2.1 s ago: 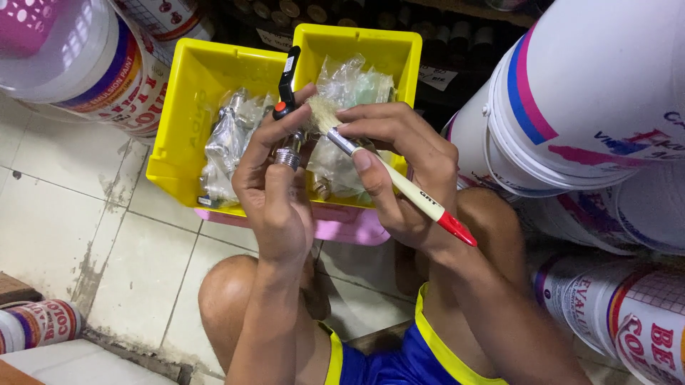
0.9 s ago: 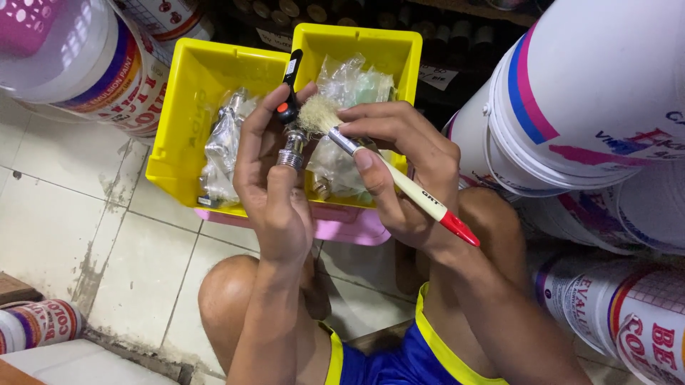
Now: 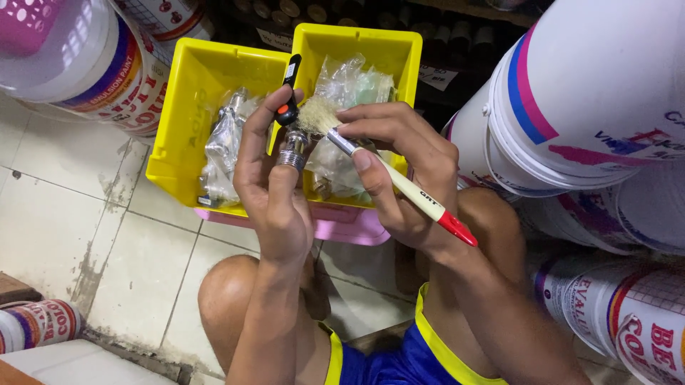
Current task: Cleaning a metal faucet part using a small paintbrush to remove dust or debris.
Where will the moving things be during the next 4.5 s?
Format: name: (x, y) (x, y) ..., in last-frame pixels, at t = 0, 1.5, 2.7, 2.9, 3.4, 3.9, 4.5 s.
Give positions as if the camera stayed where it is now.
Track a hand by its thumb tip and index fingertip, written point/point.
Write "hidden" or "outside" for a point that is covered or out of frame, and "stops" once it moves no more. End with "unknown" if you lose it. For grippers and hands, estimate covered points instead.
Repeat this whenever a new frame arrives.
cream paintbrush with red tip: (392, 175) (372, 209) (392, 173) (385, 190) (374, 193) (379, 189) (381, 190)
left hand: (292, 167)/(283, 96) (299, 166)/(296, 99) (290, 173)/(283, 97) (297, 163)/(286, 97) (301, 169)/(295, 95) (300, 171)/(289, 92) (301, 175)/(287, 90)
right hand: (359, 151)/(341, 133) (346, 198)/(322, 175) (362, 147)/(344, 131) (359, 175)/(337, 154) (353, 177)/(327, 157) (359, 176)/(333, 154) (362, 178)/(335, 152)

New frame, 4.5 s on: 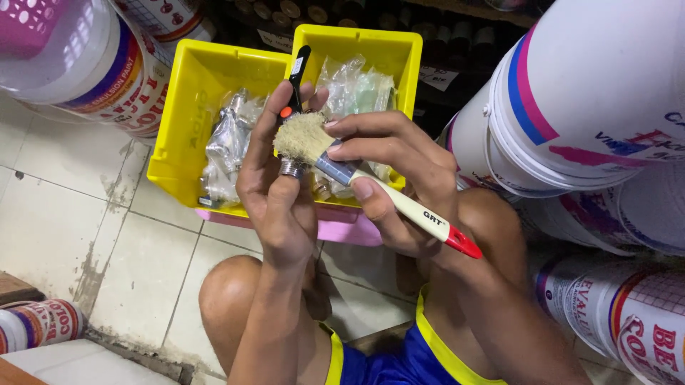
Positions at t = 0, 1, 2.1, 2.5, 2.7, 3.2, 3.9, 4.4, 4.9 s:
cream paintbrush with red tip: (379, 190) (367, 201) (366, 207) (372, 197) (384, 182) (417, 153) (390, 175) (405, 159) (398, 161)
left hand: (300, 175)/(286, 91) (294, 181)/(275, 91) (301, 176)/(280, 87) (296, 175)/(281, 82) (297, 177)/(278, 86) (290, 177)/(277, 87) (291, 173)/(273, 88) (277, 161)/(266, 87) (283, 160)/(271, 87)
right hand: (359, 178)/(333, 153) (349, 197)/(320, 157) (347, 201)/(321, 165) (351, 191)/(327, 154) (369, 178)/(338, 144) (398, 137)/(378, 105) (366, 169)/(345, 136) (384, 146)/(370, 111) (374, 143)/(356, 112)

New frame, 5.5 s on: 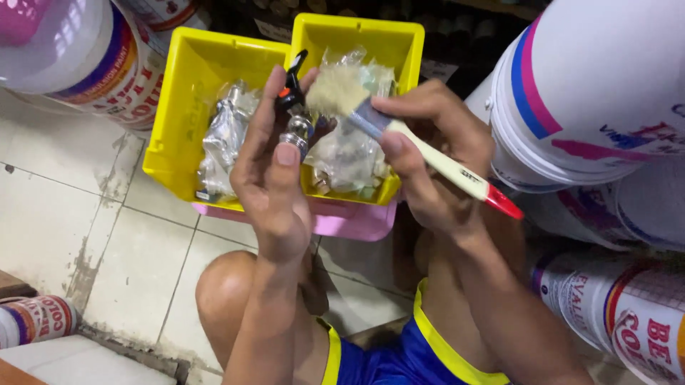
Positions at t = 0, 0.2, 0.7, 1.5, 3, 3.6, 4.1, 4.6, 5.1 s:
chrome faucet with black lever: (294, 109) (299, 109) (297, 108) (285, 110) (296, 123) (281, 141) (291, 126) (295, 119) (304, 117)
cream paintbrush with red tip: (415, 145) (410, 146) (407, 140) (404, 140) (415, 165) (409, 194) (421, 152) (421, 149) (425, 153)
left hand: (295, 150)/(278, 78) (296, 147)/(279, 81) (296, 145)/(280, 80) (282, 151)/(271, 78) (289, 167)/(283, 92) (272, 191)/(276, 106) (295, 169)/(278, 89) (301, 161)/(287, 84) (306, 160)/(296, 88)
right hand: (391, 140)/(380, 110) (382, 130)/(375, 103) (383, 125)/(377, 100) (380, 131)/(374, 103) (387, 155)/(378, 123) (383, 190)/(375, 146) (393, 138)/(389, 111) (394, 132)/(383, 115) (397, 137)/(386, 118)

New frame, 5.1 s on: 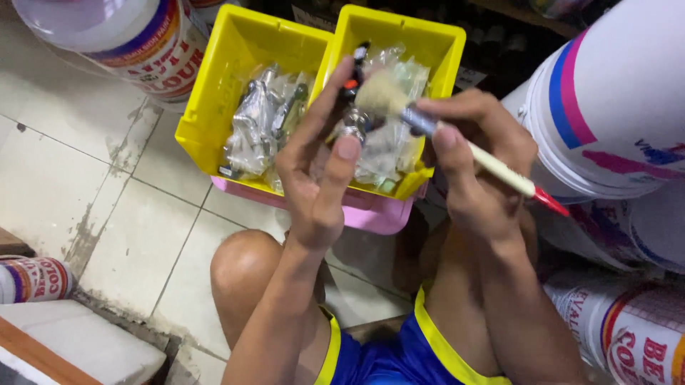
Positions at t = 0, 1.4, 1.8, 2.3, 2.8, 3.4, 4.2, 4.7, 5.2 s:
left hand: (352, 139)/(345, 70) (345, 133)/(333, 64) (349, 138)/(334, 66) (358, 147)/(342, 60) (358, 143)/(342, 59) (356, 144)/(340, 66) (359, 143)/(343, 64) stops

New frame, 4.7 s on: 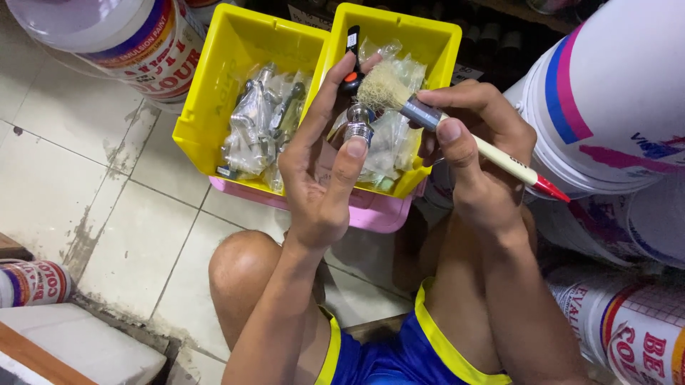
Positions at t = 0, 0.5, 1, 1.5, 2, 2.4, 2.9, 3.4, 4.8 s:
cream paintbrush with red tip: (463, 136) (467, 138) (472, 139) (474, 139) (476, 138) (476, 138) (478, 137) stops
left hand: (359, 140)/(346, 61) (362, 141)/(347, 60) (368, 147)/(349, 57) (363, 147)/(347, 57) (357, 149)/(344, 56) (360, 148)/(346, 59) (363, 147)/(350, 60) (368, 151)/(355, 59) (367, 153)/(358, 64)
right hand: (444, 122)/(427, 102) (447, 120)/(429, 101) (455, 122)/(434, 100) (459, 121)/(436, 101) (459, 121)/(437, 100) (460, 120)/(437, 100) (461, 121)/(437, 98) (465, 120)/(438, 98) (466, 119)/(440, 96)

